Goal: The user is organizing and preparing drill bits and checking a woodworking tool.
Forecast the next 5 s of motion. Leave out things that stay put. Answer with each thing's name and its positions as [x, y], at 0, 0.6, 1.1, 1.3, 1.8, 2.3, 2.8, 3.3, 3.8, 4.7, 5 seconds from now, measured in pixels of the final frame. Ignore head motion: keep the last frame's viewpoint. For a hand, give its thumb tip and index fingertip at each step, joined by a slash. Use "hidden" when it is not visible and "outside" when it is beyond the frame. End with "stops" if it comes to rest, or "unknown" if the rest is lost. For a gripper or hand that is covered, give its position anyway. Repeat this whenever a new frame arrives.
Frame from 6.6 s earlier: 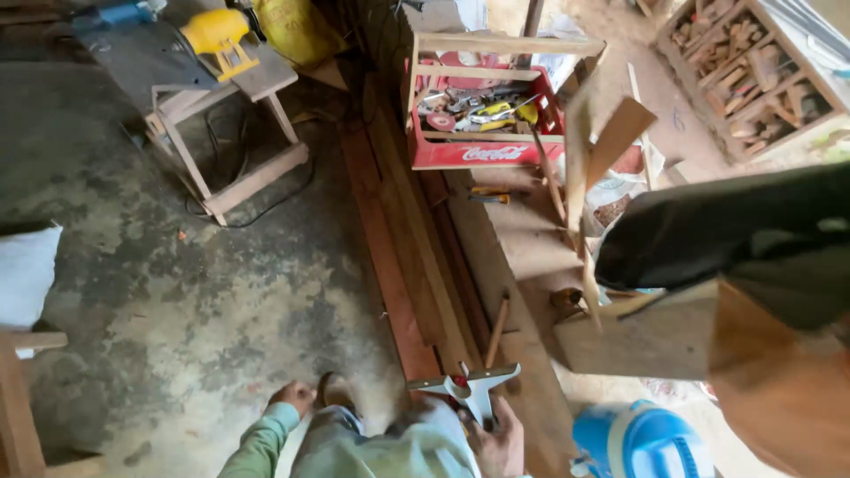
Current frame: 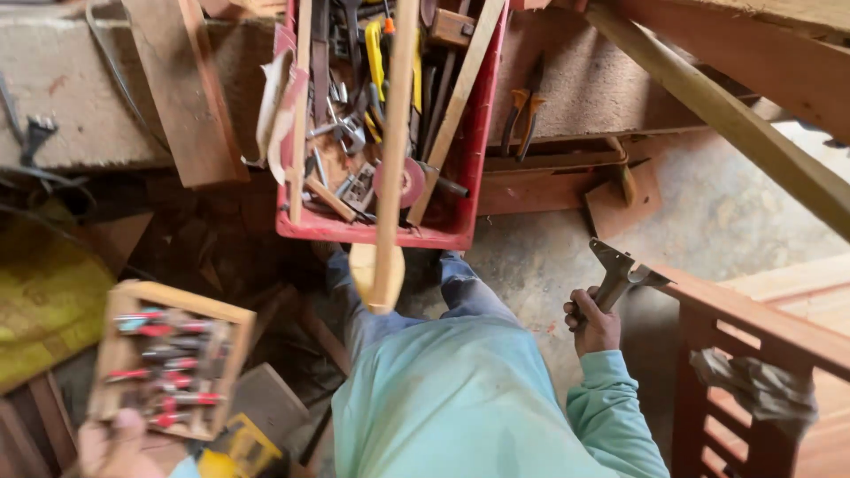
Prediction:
T-shaped metal router edge guide: [622, 272] [615, 279] [593, 264] [575, 260] [545, 263] [546, 267] [547, 261] [551, 264] stops
small wooden box of router bits: [170, 361] [511, 322] [499, 307] [478, 309] [466, 322] [470, 334] [469, 328] [467, 325] [471, 336] stops
red router bit with steel shank: [129, 376] [129, 376] [129, 376] [129, 376] [486, 369] [546, 342] [546, 342] [511, 341] [473, 340] [448, 357] [449, 357]
left hand: [114, 474]/[109, 448] [461, 326]/[446, 306] [457, 311]/[438, 288] [449, 330]/[408, 307] [494, 345]/[492, 325] [487, 346]/[477, 331] [465, 343]/[461, 331] [521, 350]/[522, 330] [448, 343]/[451, 333] [436, 366]/[432, 361] [444, 369]/[442, 365]
right hand: [583, 293]/[588, 294] [596, 333]/[584, 305] [557, 311]/[560, 293] [543, 312]/[545, 292] [524, 319]/[526, 297] [529, 323]/[526, 301] [528, 319]/[527, 300] [531, 321]/[531, 301] stops

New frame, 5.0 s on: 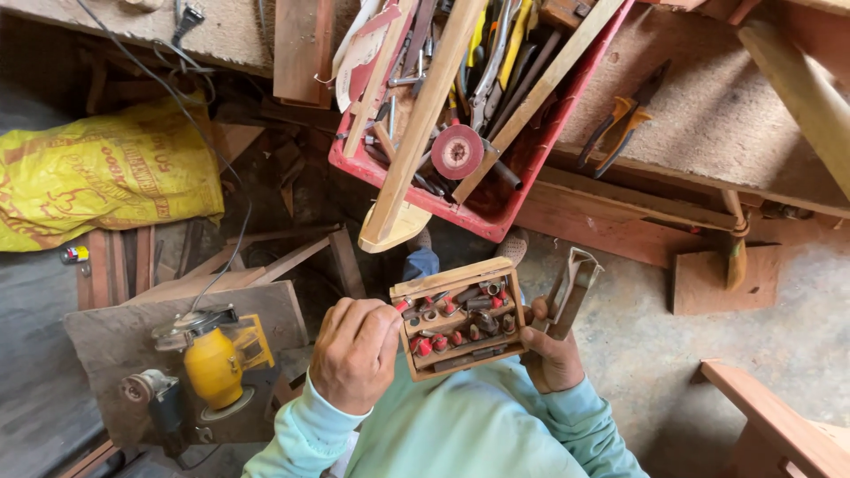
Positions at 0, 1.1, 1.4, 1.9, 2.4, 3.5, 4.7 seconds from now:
T-shaped metal router edge guide: [574, 284] [600, 299] [599, 297] [598, 294] [601, 286] [555, 399] [569, 391]
small wooden box of router bits: [461, 319] [488, 319] [485, 326] [477, 320] [368, 328] outside outside
red router bit with steel shank: [401, 307] [503, 305] [497, 304] [469, 299] [469, 299] hidden hidden
thin flat wooden strip: [539, 98] [539, 98] [539, 98] [539, 98] [539, 98] [539, 98] outside
left hand: [396, 320]/[394, 313] [488, 318]/[497, 300] [479, 318]/[492, 298] [414, 308]/[428, 291] [312, 324]/[342, 308] [204, 24]/[225, 62] [473, 94]/[486, 84]
right hand: [526, 334]/[538, 314] [543, 342]/[559, 323] [547, 342]/[561, 322] [542, 341]/[558, 319] [558, 311]/[554, 321] [519, 397]/[514, 401] [541, 383]/[541, 398]

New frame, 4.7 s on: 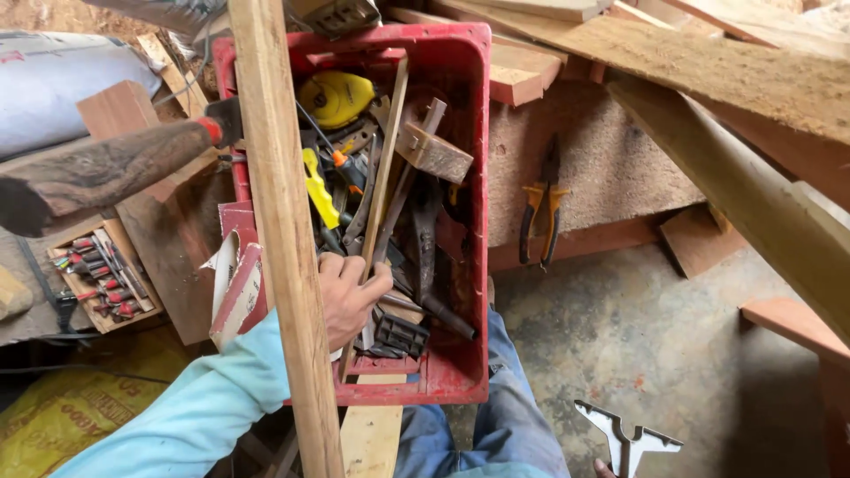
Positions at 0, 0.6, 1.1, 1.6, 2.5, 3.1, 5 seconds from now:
T-shaped metal router edge guide: [626, 442] [617, 424] [610, 422] [610, 420] [612, 425] [609, 423] hidden
thin flat wooden strip: [380, 199] [353, 195] [307, 169] [302, 152] [333, 191] [340, 214] [356, 190]
flat dark metal wrench: [425, 239] [425, 239] [357, 229] [345, 246] stops
left hand: [362, 296]/[369, 277] [444, 339]/[447, 324] [323, 300]/[312, 278] [300, 295]/[284, 282] [345, 305]/[348, 295] [368, 344]/[375, 321] [381, 282]/[376, 269]

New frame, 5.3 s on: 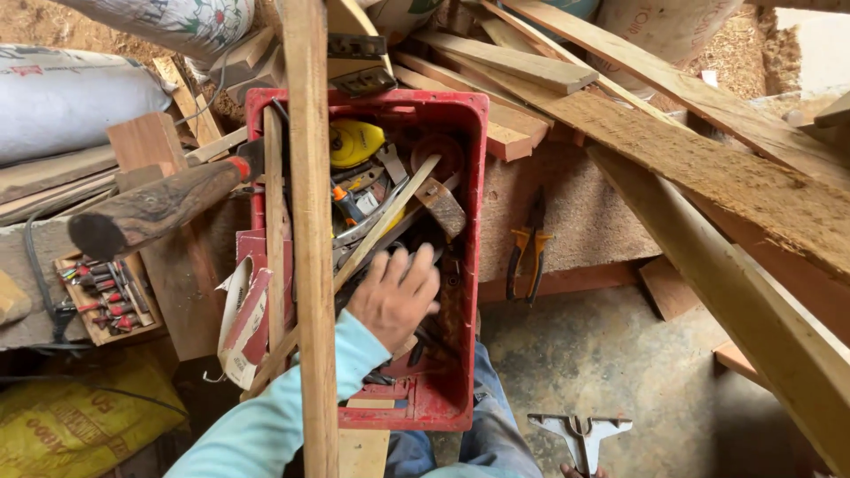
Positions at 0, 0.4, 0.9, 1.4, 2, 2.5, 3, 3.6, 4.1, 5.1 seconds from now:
T-shaped metal router edge guide: hidden [582, 423] [578, 427] [579, 425] [581, 423] [563, 396] [495, 411] outside outside outside
thin flat wooden strip: [369, 242] [369, 242] [376, 240] [400, 264] [397, 258] [365, 305] stops
wooden marking gauge: [441, 207] [427, 214] [425, 286] [425, 286] [425, 286] [425, 286] hidden hidden hidden hidden
left hand: [430, 310]/[430, 268] [440, 239]/[450, 224] [387, 308]/[359, 255] [393, 301]/[334, 242] [387, 323]/[345, 280] outside outside outside outside outside

